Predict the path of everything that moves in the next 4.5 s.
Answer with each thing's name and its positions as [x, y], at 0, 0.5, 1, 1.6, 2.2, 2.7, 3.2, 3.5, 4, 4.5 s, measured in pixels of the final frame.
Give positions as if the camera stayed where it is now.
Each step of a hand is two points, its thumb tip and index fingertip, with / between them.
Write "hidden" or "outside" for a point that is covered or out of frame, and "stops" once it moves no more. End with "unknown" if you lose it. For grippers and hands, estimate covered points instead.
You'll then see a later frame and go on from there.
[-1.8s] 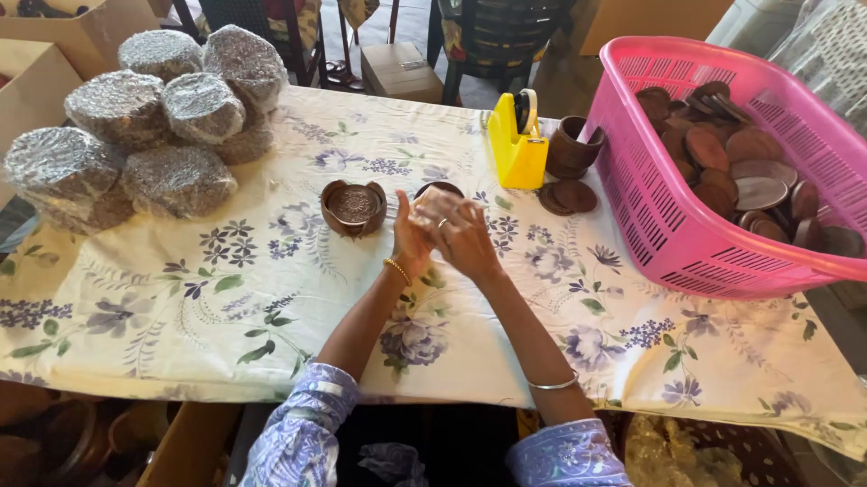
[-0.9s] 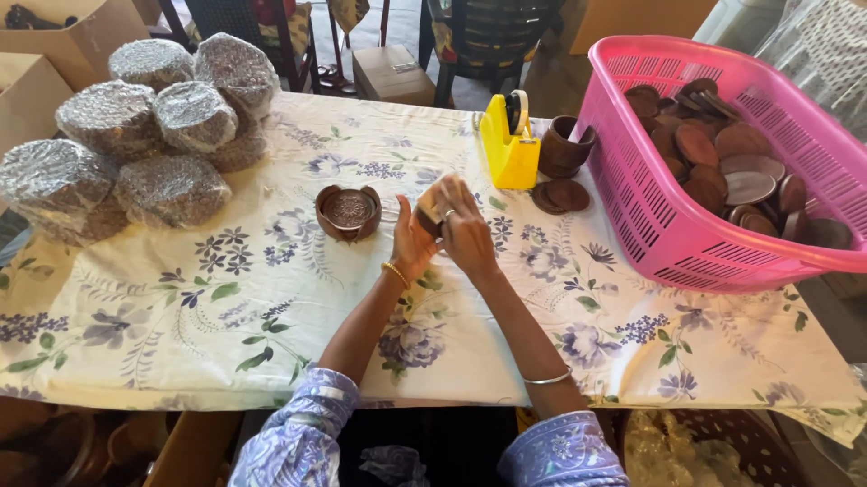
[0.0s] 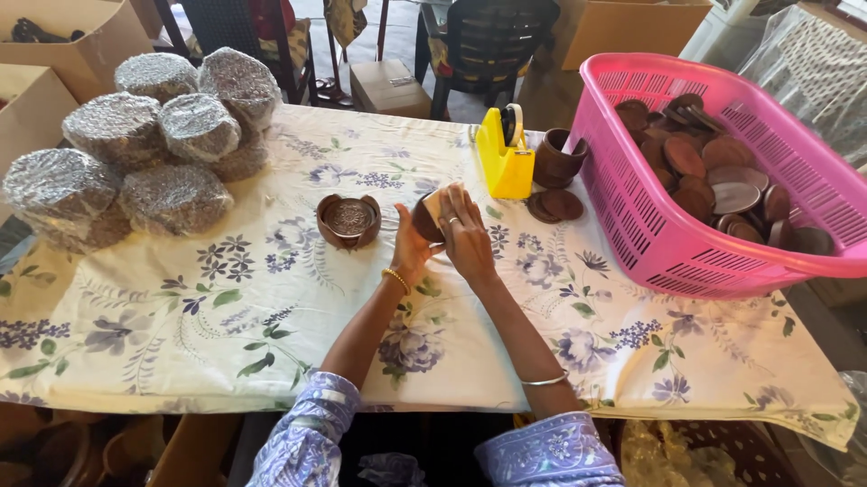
dark brown round wooden coaster: [429, 218] [432, 207] [435, 207] [442, 212] [434, 213] [442, 212] [446, 224] stops
small beige rubbing cloth: [439, 202] [440, 216] [441, 221] [437, 239] [445, 232] [434, 231] [462, 214] [431, 229] stops
left hand: [395, 204]/[433, 200] [408, 201]/[433, 200] [411, 200]/[434, 199] [425, 207]/[440, 202] [414, 202]/[431, 202] [423, 208]/[439, 211] [450, 251]/[452, 215] [448, 251]/[446, 225] stops
right hand: [439, 221]/[441, 193] [451, 228]/[441, 217] [452, 226]/[446, 208] [448, 239]/[440, 228] [450, 234]/[445, 228] [438, 232]/[435, 216] [469, 214]/[464, 203] [427, 235]/[424, 218] [435, 235]/[428, 228] [434, 229]/[430, 209]

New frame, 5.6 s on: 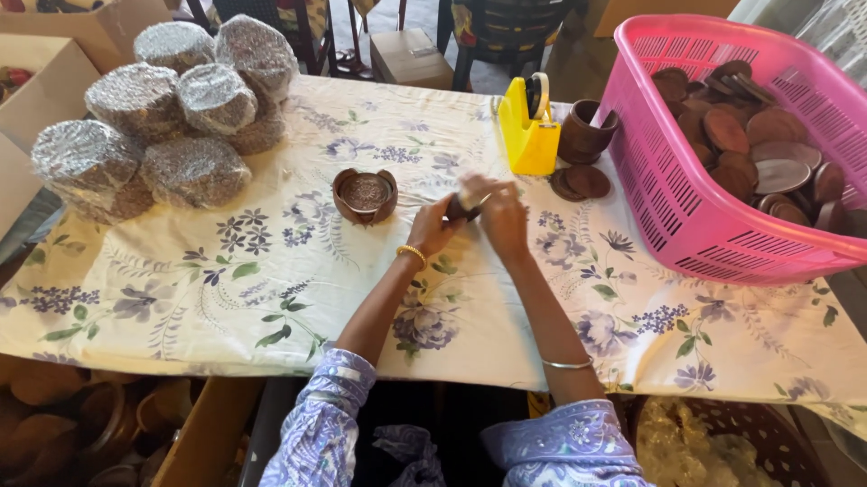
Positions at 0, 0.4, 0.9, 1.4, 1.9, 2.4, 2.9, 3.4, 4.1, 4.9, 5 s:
small beige rubbing cloth: [475, 191] [477, 192] [488, 195] [478, 197] [459, 203] [456, 204] [493, 199] [479, 198] [475, 195] [485, 196] [472, 199]
left hand: [463, 219]/[461, 201] [468, 220]/[461, 206] [469, 221]/[463, 204] [464, 224]/[464, 201] [458, 230]/[455, 227] [456, 232]/[458, 226] [472, 224]/[463, 200] [467, 223]/[465, 203] [464, 218]/[461, 201] [470, 228]/[462, 221] [471, 231]/[457, 227]
right hand: [474, 199]/[456, 181] [487, 199]/[467, 175] [489, 194]/[490, 181] [482, 196]/[471, 177] [464, 221]/[445, 194] [465, 226]/[454, 186] [486, 201]/[484, 191] [480, 200]/[473, 179] stops

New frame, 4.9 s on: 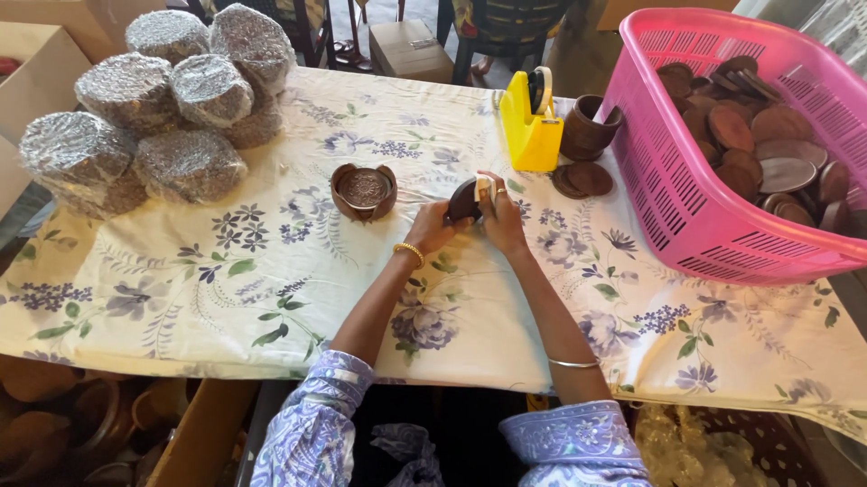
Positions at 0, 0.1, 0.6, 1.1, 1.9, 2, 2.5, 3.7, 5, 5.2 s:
small beige rubbing cloth: [484, 189] [470, 192] [488, 192] [473, 196] [481, 191] [480, 191] [471, 187] [458, 189] [462, 189] [485, 193]
right hand: [479, 193]/[478, 172] [477, 194]/[474, 167] [483, 190]/[477, 175] [472, 198]/[469, 173] [479, 187]/[479, 179] [479, 189]/[479, 187] [481, 191]/[474, 166] [467, 207]/[448, 175] [470, 203]/[453, 179] [486, 199]/[484, 178]

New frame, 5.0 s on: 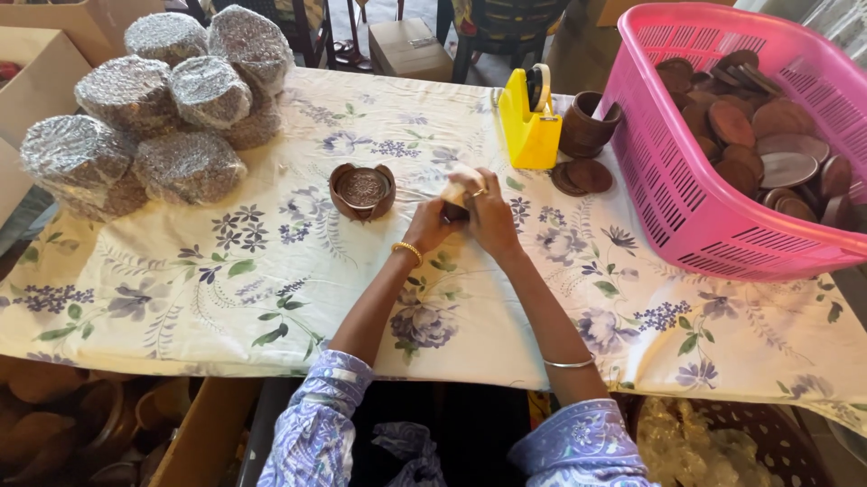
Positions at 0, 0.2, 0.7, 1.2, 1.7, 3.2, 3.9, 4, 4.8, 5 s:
dark brown round wooden coaster: [457, 207] [463, 199] [453, 205] [440, 185] [457, 200] [461, 202] [435, 188] [442, 191] [453, 202] [448, 197]
small beige rubbing cloth: [461, 185] [484, 190] [460, 191] [434, 191] [471, 185] [477, 188] [437, 193] [446, 192] [464, 192] [442, 206]
left hand: [463, 224]/[457, 212] [467, 224]/[464, 196] [467, 222]/[461, 212] [404, 177]/[449, 171] [439, 181]/[471, 183] [449, 183]/[468, 179] [402, 172]/[452, 167] [416, 172]/[455, 172] [430, 176]/[465, 189] [419, 173]/[463, 180]
right hand: [468, 200]/[451, 176] [485, 196]/[483, 175] [468, 195]/[458, 167] [449, 220]/[441, 184] [474, 185]/[482, 173] [475, 180]/[484, 169] [438, 211]/[439, 204] [434, 206]/[446, 205] [461, 191]/[466, 171] [442, 205]/[442, 184]

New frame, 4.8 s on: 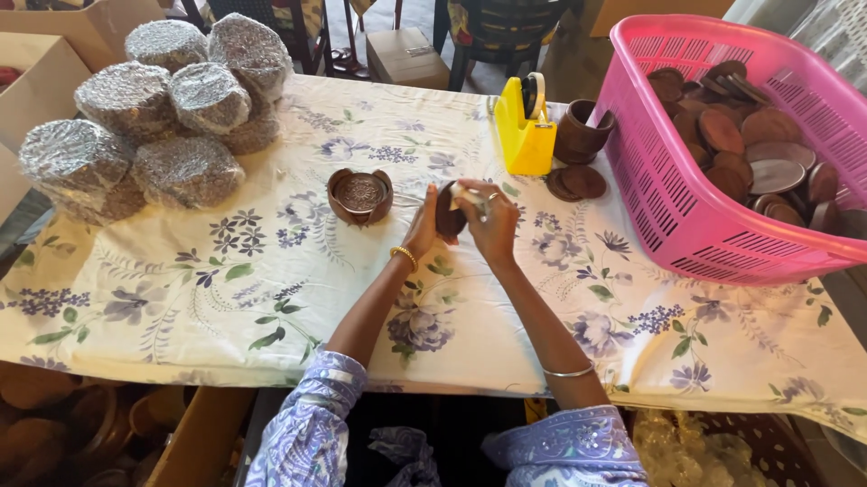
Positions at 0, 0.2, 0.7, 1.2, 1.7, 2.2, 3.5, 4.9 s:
dark brown round wooden coaster: [450, 208] [444, 204] [443, 206] [444, 206] [436, 201] [436, 199] [446, 212] [430, 194]
small beige rubbing cloth: [461, 199] [439, 213] [449, 206] [461, 202] [445, 217] [437, 228] [462, 198] [443, 220]
left hand: [427, 183]/[461, 195] [416, 180]/[460, 186] [423, 184]/[456, 179] [427, 182]/[460, 192] [412, 181]/[449, 180] [412, 182]/[448, 181] [430, 186]/[460, 189] [402, 175]/[440, 166]
right hand: [457, 198]/[463, 178] [439, 211]/[439, 191] [445, 206]/[448, 186] [454, 203]/[460, 187] [442, 214]/[448, 200] [433, 232]/[435, 215] [457, 199]/[464, 183] [440, 229]/[435, 213]

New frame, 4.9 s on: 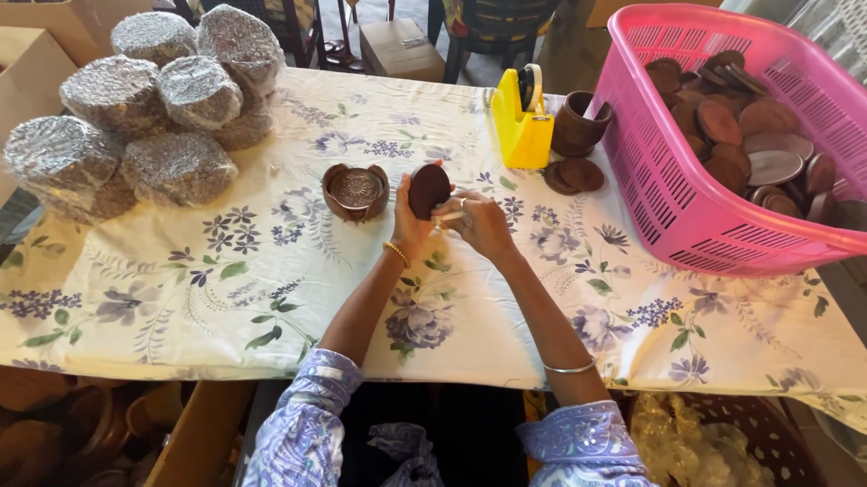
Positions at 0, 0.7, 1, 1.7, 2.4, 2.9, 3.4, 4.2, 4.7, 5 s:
dark brown round wooden coaster: [429, 191] [437, 194] [452, 211] [447, 207] [448, 205] [453, 206] [442, 200] [441, 195] [461, 199] [452, 190]
small beige rubbing cloth: [443, 216] [435, 215] [461, 195] [461, 192] [458, 192] [466, 191] [459, 186] [437, 206] [456, 195] [473, 196]
left hand: [402, 172]/[439, 163] [408, 177]/[448, 164] [434, 184]/[468, 188] [426, 180]/[461, 181] [426, 183]/[461, 184] [431, 185]/[463, 187] [415, 179]/[450, 186] [421, 184]/[444, 208] [462, 207]/[462, 192] [463, 220]/[457, 179]
right hand: [440, 226]/[434, 210] [433, 224]/[433, 205] [451, 198]/[456, 185] [458, 191]/[459, 176] [461, 195]/[460, 179] [465, 193]/[469, 174] [462, 192]/[465, 171] [445, 208]/[440, 190] [464, 196]/[452, 185] [474, 196]/[475, 182]

